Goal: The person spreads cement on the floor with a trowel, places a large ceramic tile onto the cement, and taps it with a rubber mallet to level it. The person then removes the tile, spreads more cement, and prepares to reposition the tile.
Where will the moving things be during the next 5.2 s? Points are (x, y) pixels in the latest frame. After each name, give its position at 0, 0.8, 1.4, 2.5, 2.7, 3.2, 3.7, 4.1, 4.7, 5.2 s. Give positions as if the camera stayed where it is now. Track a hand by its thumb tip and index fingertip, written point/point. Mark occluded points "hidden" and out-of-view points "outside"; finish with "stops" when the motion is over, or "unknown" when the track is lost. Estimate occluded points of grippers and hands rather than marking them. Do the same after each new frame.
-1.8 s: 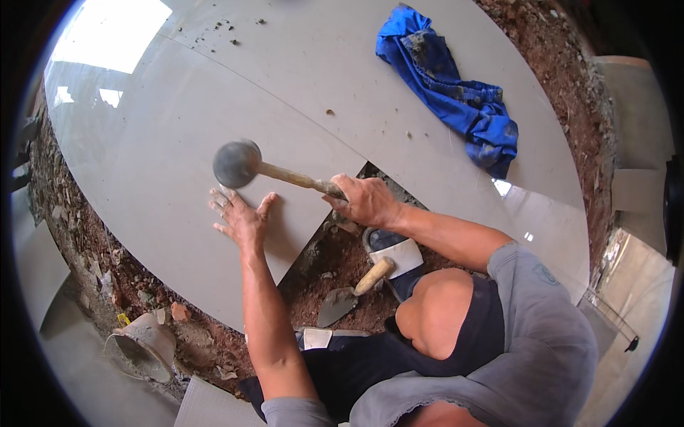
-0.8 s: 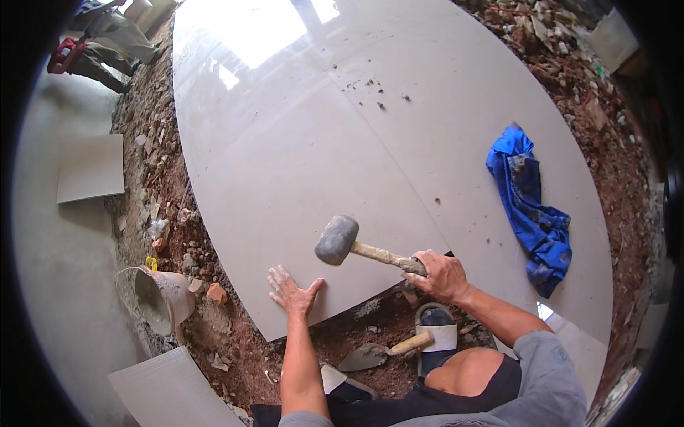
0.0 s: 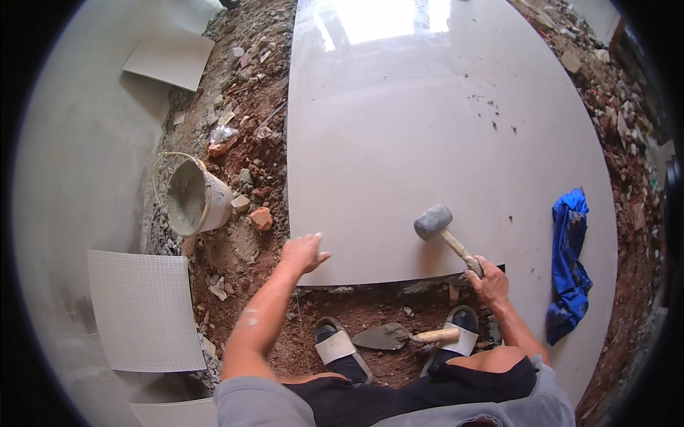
rubber mallet with wooden handle: (446, 235) (444, 236) (444, 232) (456, 225) (457, 222) (410, 208) (382, 197) (384, 220) (368, 225) (392, 231)
left hand: (329, 255)/(316, 238) (304, 283)/(296, 286) (298, 275)/(299, 279) (285, 280)/(288, 285) (290, 273)/(282, 273) unknown
right hand: (468, 273)/(479, 257) (461, 277)/(474, 261) (461, 273)/(473, 260) (469, 267)/(479, 254) (468, 268)/(478, 258) (412, 243)/(420, 236) (407, 234)/(417, 231) (398, 250)/(408, 246) (397, 251)/(408, 247) (415, 265)/(425, 262)

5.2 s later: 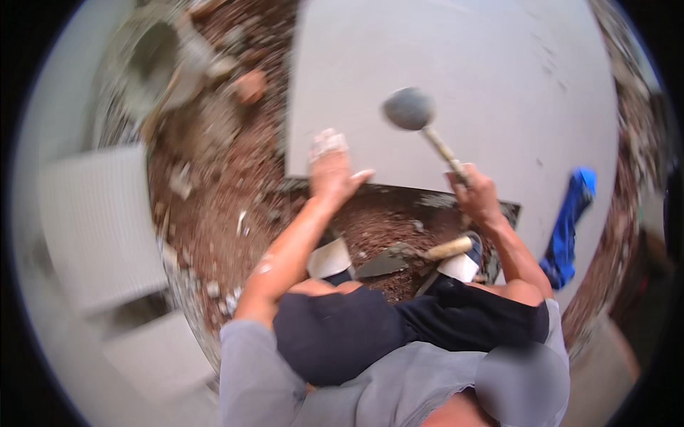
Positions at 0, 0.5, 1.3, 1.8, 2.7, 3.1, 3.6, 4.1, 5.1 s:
rubber mallet with wooden handle: (426, 129) (450, 159) (497, 101) (444, 16) outside (433, 0) (461, 24) (488, 31) (509, 69)
left hand: (369, 175)/(335, 135) (402, 166)/(399, 121) (430, 99)/(388, 57) (431, 68)/(386, 32) unknown
right hand: (448, 176)/(456, 175) (468, 217)/(475, 213) (496, 145)/(501, 135) (464, 64)/(470, 62) (433, 18)/(445, 28) (456, 40)/(469, 50) (479, 68)/(490, 78) (498, 72)/(503, 84) (505, 114)/(501, 127)

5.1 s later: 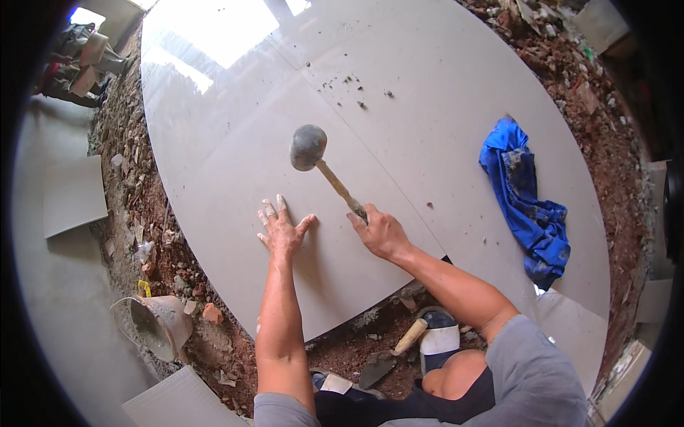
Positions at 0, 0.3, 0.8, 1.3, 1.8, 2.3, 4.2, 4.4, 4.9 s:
rubber mallet with wooden handle: (322, 165) (313, 165) (322, 187) (319, 185) (322, 186) (324, 186) (340, 202) (348, 198) (247, 205)
left hand: (316, 220)/(279, 199) (314, 220)/(277, 198) (308, 217)/(272, 197) (326, 269)/(291, 255) (258, 328)/(260, 345) (260, 328)/(264, 347) (263, 343)/(271, 351) (256, 339)/(259, 345) (220, 323)/(216, 332)
right hand: (350, 215)/(365, 217) (348, 216)/(363, 218) (356, 229)/(370, 227) (351, 226)/(364, 225) (358, 227)/(373, 223) (361, 227)/(375, 222) (377, 243)/(392, 234) (384, 239)/(398, 230) (290, 234)/(298, 216)

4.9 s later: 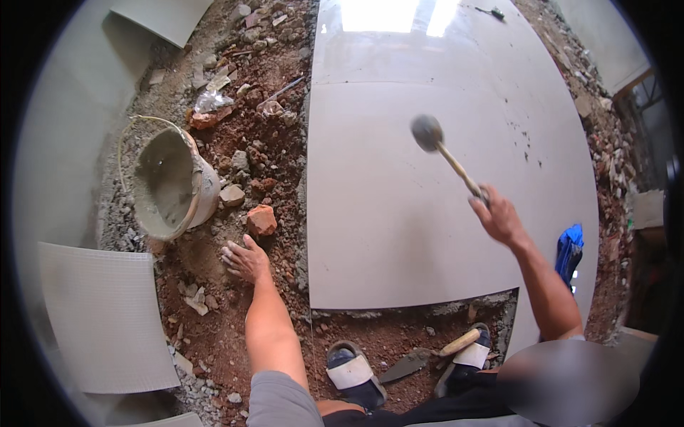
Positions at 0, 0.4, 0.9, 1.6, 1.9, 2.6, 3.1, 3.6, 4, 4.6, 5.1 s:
rubber mallet with wooden handle: (442, 151) (290, 59) (296, 65) (289, 64) (322, 124) (489, 286) (491, 273) (491, 235) (505, 256) (547, 304) (550, 308)
right hand: (474, 199)/(479, 191) (316, 58)/(322, 59) (314, 59)/(319, 61) (311, 73)/(315, 64) (382, 162)/(399, 155) (485, 329)/(488, 322) (488, 314)/(490, 307) (498, 280)/(498, 277) (504, 300)/(508, 295) (534, 332)/(536, 330) (523, 304)/(523, 297)

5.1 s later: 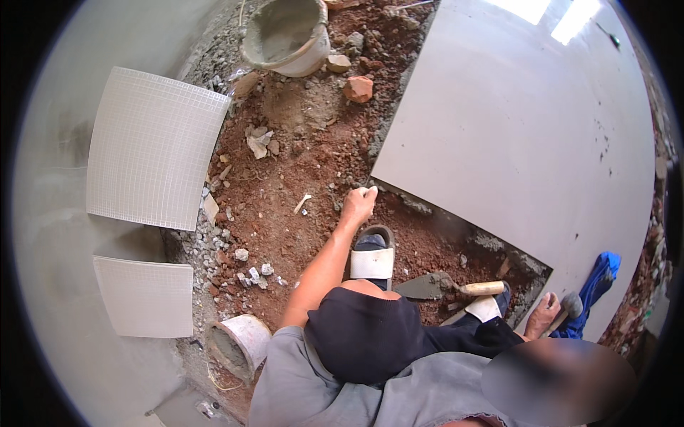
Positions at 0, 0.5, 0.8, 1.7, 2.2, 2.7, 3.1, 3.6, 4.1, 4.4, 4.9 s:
large glossy ceramic tile: (497, 149) (497, 149) (497, 149) (510, 140) (496, 133) (496, 133) (494, 146) (487, 163) (393, 73) (355, 43) (324, 22)
left hand: (374, 188)/(372, 202) (364, 161)/(357, 163) (366, 152)/(359, 159) (385, 147)/(376, 163) (382, 148)/(376, 163) (374, 142)/(372, 158) (382, 129)/(374, 149) (314, 220)/(320, 233) (283, 211)/(308, 212) (292, 193)/(317, 196) (301, 183)/(317, 186)

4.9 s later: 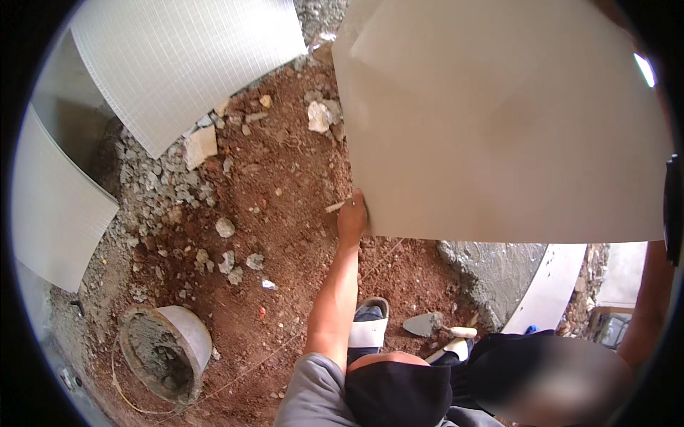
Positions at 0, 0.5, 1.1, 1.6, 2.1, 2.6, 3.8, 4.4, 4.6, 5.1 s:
large glossy ceramic tile: (502, 112) (368, 107) (214, 116) (217, 135) (211, 131) (201, 128) (206, 102) (215, 101) stops
left hand: (358, 189)/(355, 196) (425, 211)/(392, 165) (153, 228)/(138, 199) (149, 256)/(143, 232) (128, 250)/(124, 221) (108, 229)/(107, 202) (92, 211)/(96, 186) (82, 217)/(83, 193) (82, 217)/(84, 192) (78, 220)/(77, 202)
right hand: (632, 84)/(628, 65) (451, 1)/outside (367, 221)/(373, 188) (354, 228)/(358, 193) (335, 235)/(342, 196) (306, 237)/(316, 199) (285, 227)/(296, 191) stops

